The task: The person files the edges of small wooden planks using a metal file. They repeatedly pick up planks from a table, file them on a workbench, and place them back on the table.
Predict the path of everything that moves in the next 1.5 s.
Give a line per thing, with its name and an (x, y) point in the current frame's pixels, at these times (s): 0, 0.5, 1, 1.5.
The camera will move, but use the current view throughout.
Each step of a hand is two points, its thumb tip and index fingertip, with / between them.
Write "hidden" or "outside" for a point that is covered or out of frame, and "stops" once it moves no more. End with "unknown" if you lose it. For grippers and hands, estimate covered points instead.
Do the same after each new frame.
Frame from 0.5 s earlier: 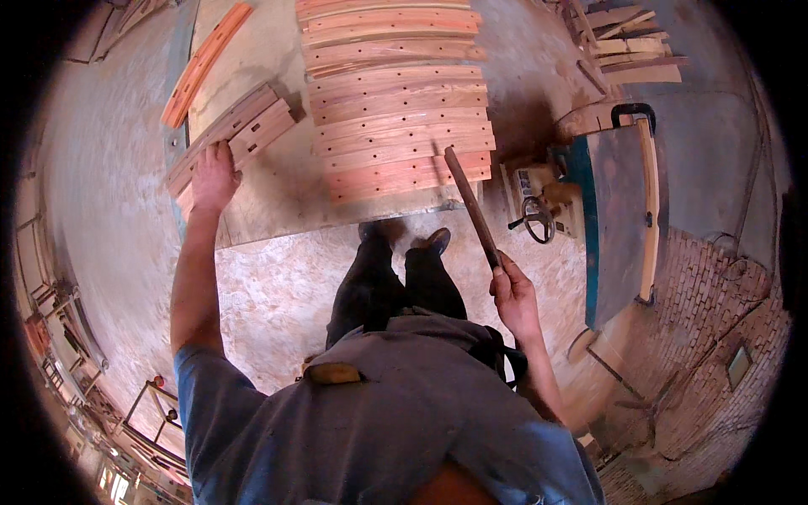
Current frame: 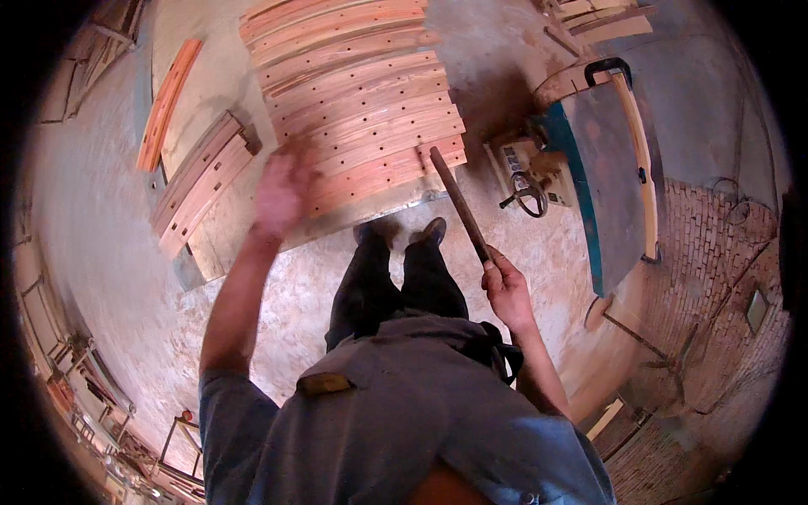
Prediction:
long metal file: (461, 206) (475, 231) (537, 269) (590, 308)
wooden plank with drilled holes: (377, 146) (380, 130) (490, 184) (607, 229)
left hand: (312, 179)/(301, 145) (346, 169)/(348, 142) (478, 230)/(489, 215) (597, 254)/(601, 255)
right hand: (488, 263)/(484, 247) (494, 284)/(490, 270) (542, 319)/(539, 304) (582, 346)/(580, 333)

